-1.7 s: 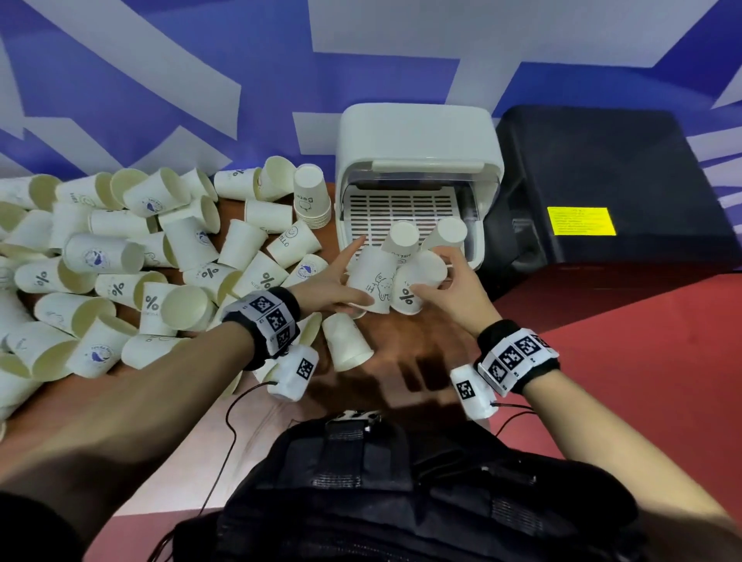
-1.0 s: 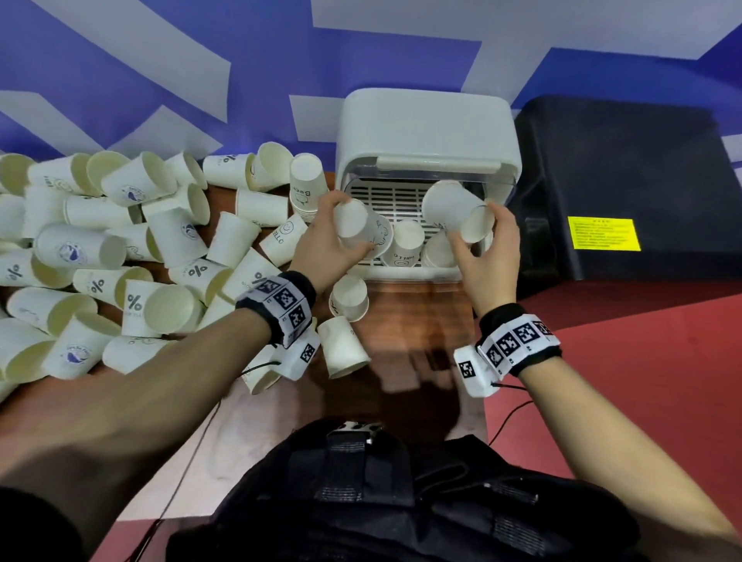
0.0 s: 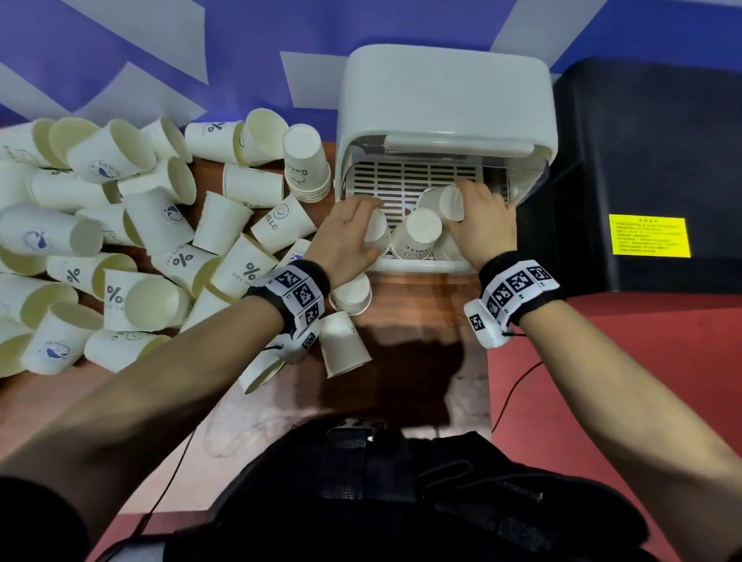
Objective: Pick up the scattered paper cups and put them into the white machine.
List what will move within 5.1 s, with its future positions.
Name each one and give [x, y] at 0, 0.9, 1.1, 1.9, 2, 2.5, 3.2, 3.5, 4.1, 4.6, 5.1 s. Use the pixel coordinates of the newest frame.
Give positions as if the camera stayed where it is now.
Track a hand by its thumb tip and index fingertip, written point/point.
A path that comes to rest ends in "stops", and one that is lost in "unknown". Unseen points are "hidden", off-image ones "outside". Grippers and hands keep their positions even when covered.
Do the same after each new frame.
white HELLO smiley paper cup: [299, 322] [299, 322] [294, 321] [313, 325] [315, 325] [307, 320] [367, 251] [393, 219] [411, 205] [420, 229] [419, 229]
white HELLO smiley paper cup: [343, 344] [343, 344] [340, 344] [360, 352] [368, 350] [399, 342] [480, 312] [497, 294] [493, 284] [496, 288] [479, 265]
left hand: [375, 253]/[378, 208] [280, 326]/[276, 293] [287, 353]/[277, 299] [300, 354]/[302, 303] [299, 354]/[302, 305] [302, 342]/[292, 289] [368, 274]/[348, 207] [394, 239]/[385, 184] [419, 219]/[416, 172] [423, 243]/[432, 202] [419, 256]/[428, 213]
right hand: [452, 213]/[459, 182] [367, 315]/[370, 306] [335, 344]/[357, 311] [346, 362]/[366, 319] [355, 361]/[373, 315] [389, 350]/[412, 313] [481, 320]/[506, 288] [500, 304]/[531, 272] [499, 291]/[525, 264] [502, 297]/[528, 269] [483, 275]/[510, 244]

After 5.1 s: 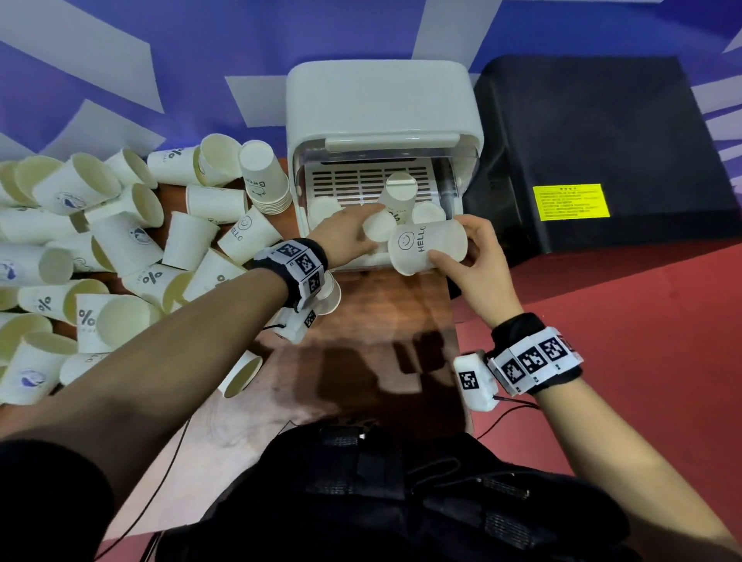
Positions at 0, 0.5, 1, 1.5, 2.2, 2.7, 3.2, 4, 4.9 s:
white HELLO smiley paper cup: [427, 246] [379, 223] [370, 230] [376, 229] stops
white paper cup with percent sign: [328, 295] [328, 295] [328, 295] [328, 295] [309, 317] [337, 349] [367, 348] [461, 271] [410, 183]
white paper cup with dog drawing: [240, 373] [240, 373] [240, 373] [240, 373] [230, 371] [243, 371] [261, 312] [337, 217] [337, 231]
left hand: [378, 249]/[382, 209] [313, 234]/[327, 221] [292, 256]/[306, 243] [242, 297]/[247, 284] [202, 370]/[234, 332] [227, 389]/[256, 346] [256, 326]/[267, 275] [333, 233]/[327, 190] [335, 245]/[337, 210]
right hand: [430, 254]/[451, 223] [383, 232]/[394, 190] [373, 241]/[376, 203] [323, 279]/[320, 242] [299, 325]/[313, 293] [327, 356]/[348, 327] [362, 359]/[395, 331] [461, 291]/[488, 251] [417, 198]/[428, 167]

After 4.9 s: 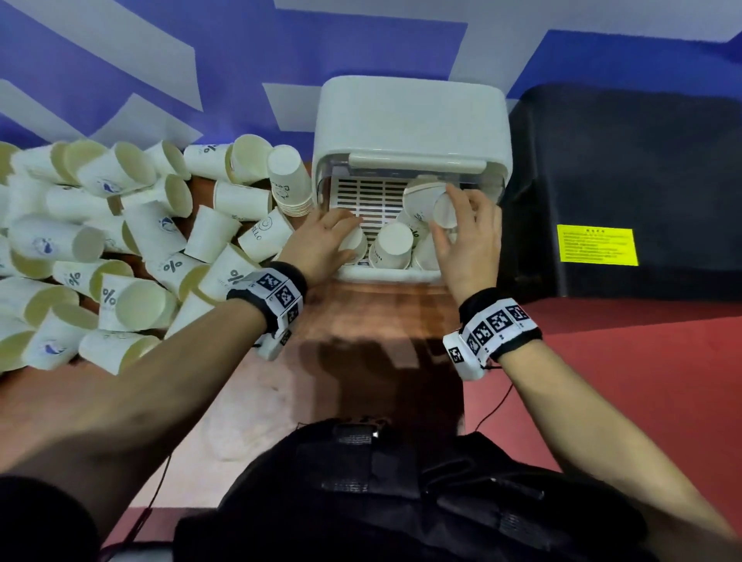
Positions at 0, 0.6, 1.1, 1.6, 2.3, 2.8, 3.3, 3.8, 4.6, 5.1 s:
white paper cup with percent sign: [430, 204] [420, 208] stops
white paper cup with blue logo: [167, 386] [167, 386] [167, 386] [167, 386] [164, 386] [167, 408] [177, 414] [212, 337] [305, 291] [344, 256]
white paper cup with percent sign: [192, 313] [192, 313] [192, 313] [192, 313] [179, 333] [198, 349] [251, 367] [317, 348] [416, 290] [468, 219]
left hand: [349, 256]/[355, 222] [353, 247]/[352, 218] [343, 257]/[349, 220] [246, 335]/[252, 304] [142, 397]/[164, 365] [151, 406]/[183, 375] [171, 427]/[193, 373] [206, 351]/[213, 299] [300, 296]/[306, 258] [332, 263]/[335, 228]
right hand: [435, 220]/[450, 191] [418, 217]/[425, 199] [426, 231]/[429, 208] [342, 289]/[331, 271] [199, 332]/[176, 320] [208, 344]/[177, 332] [228, 379]/[232, 323] [299, 334]/[337, 306] [421, 299]/[447, 267] [476, 242]/[500, 203]

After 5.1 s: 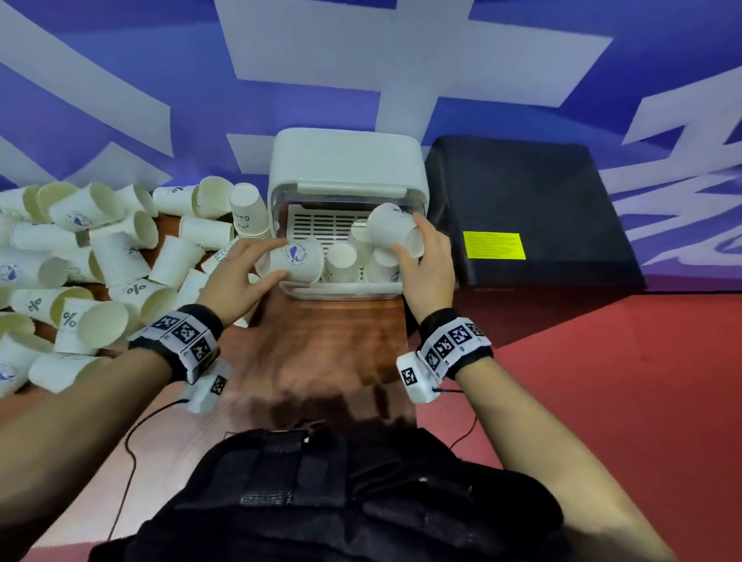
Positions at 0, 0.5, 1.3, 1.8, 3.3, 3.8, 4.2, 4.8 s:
white paper cup with blue logo: [293, 261] [294, 249] [273, 241] [315, 253] [389, 264] stops
white paper cup with percent sign: [394, 229] [372, 226] [363, 235] stops
left hand: [285, 271]/[286, 241] [288, 255]/[283, 222] [263, 245]/[254, 213] [306, 257]/[304, 223] [376, 289]/[396, 253] [244, 360]/[250, 330] [120, 378]/[130, 348] [165, 313]/[176, 277]
right hand: [401, 246]/[417, 216] [373, 236]/[393, 214] [375, 250]/[373, 222] [394, 269]/[395, 240] [412, 313]/[412, 285] [296, 337]/[294, 305] [223, 335]/[236, 309] [227, 296]/[255, 279]

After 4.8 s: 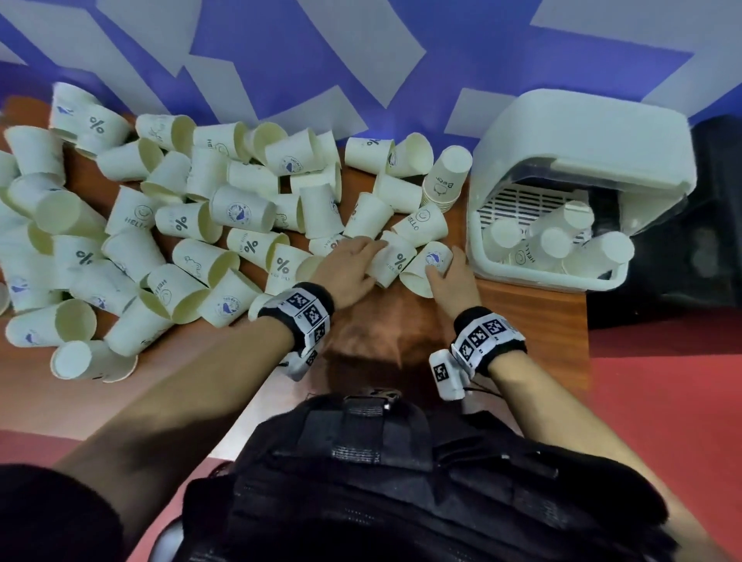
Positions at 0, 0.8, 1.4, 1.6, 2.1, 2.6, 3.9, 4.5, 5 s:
white paper cup with percent sign: [391, 258] [398, 257] [401, 270] [433, 272] [561, 230] [603, 220] [563, 228] [566, 221] [566, 221]
white paper cup with blue logo: [425, 268] [420, 289] [470, 312] [504, 316] [607, 305] [619, 296] [622, 289] [616, 287] [639, 239]
left hand: [373, 275]/[382, 240] [393, 278]/[383, 219] [401, 280]/[388, 233] [436, 279]/[424, 235] [561, 253]/[557, 215] [612, 238]/[605, 207] [564, 254]/[572, 216] [533, 258]/[541, 233] [516, 261]/[526, 238]
right hand: [427, 267]/[447, 251] [424, 277]/[446, 272] [472, 304]/[483, 300] [511, 310]/[521, 306] [617, 310]/[634, 286] [632, 306]/[648, 271] [639, 290]/[656, 269] [645, 285]/[658, 270] [659, 248]/[682, 220]

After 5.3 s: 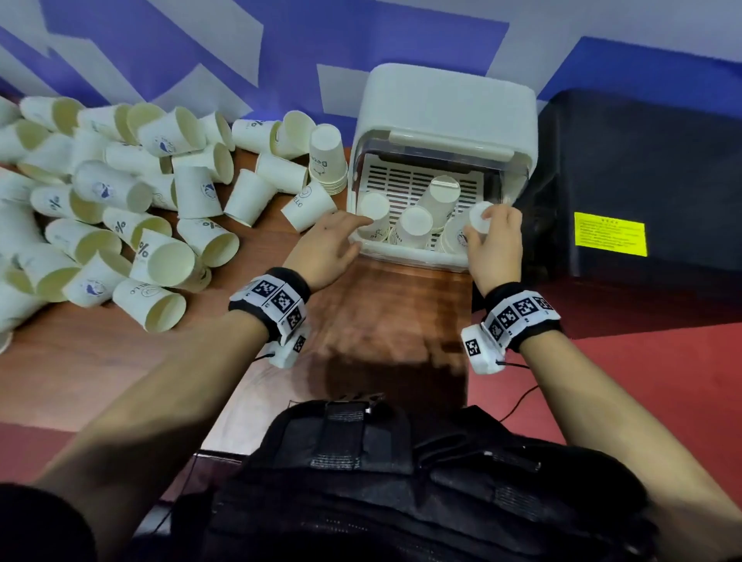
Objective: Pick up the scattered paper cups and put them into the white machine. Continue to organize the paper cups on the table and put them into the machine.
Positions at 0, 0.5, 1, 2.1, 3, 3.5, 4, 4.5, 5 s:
white HELLO smiley paper cup: [148, 305] [148, 305] [148, 305] [155, 310] [170, 312] [194, 280] [258, 277] [340, 268] [359, 236]
white paper cup with blue logo: [177, 267] [177, 267] [177, 267] [177, 267] [201, 295] [248, 266] [338, 286] [429, 289] [493, 238]
left hand: [356, 244]/[367, 219] [366, 264]/[375, 236] [319, 290]/[327, 264] [134, 295]/[149, 271] [143, 337]/[155, 296] [164, 307]/[177, 257] [237, 299]/[245, 253] [328, 291]/[329, 244] [357, 252]/[337, 212]
right hand: [471, 230]/[480, 219] [455, 243]/[472, 220] [371, 296]/[383, 264] [192, 306]/[204, 275] [198, 283]/[211, 291] [213, 268]/[273, 234] [309, 290]/[381, 261] [428, 294]/[452, 279] [493, 256]/[530, 219]

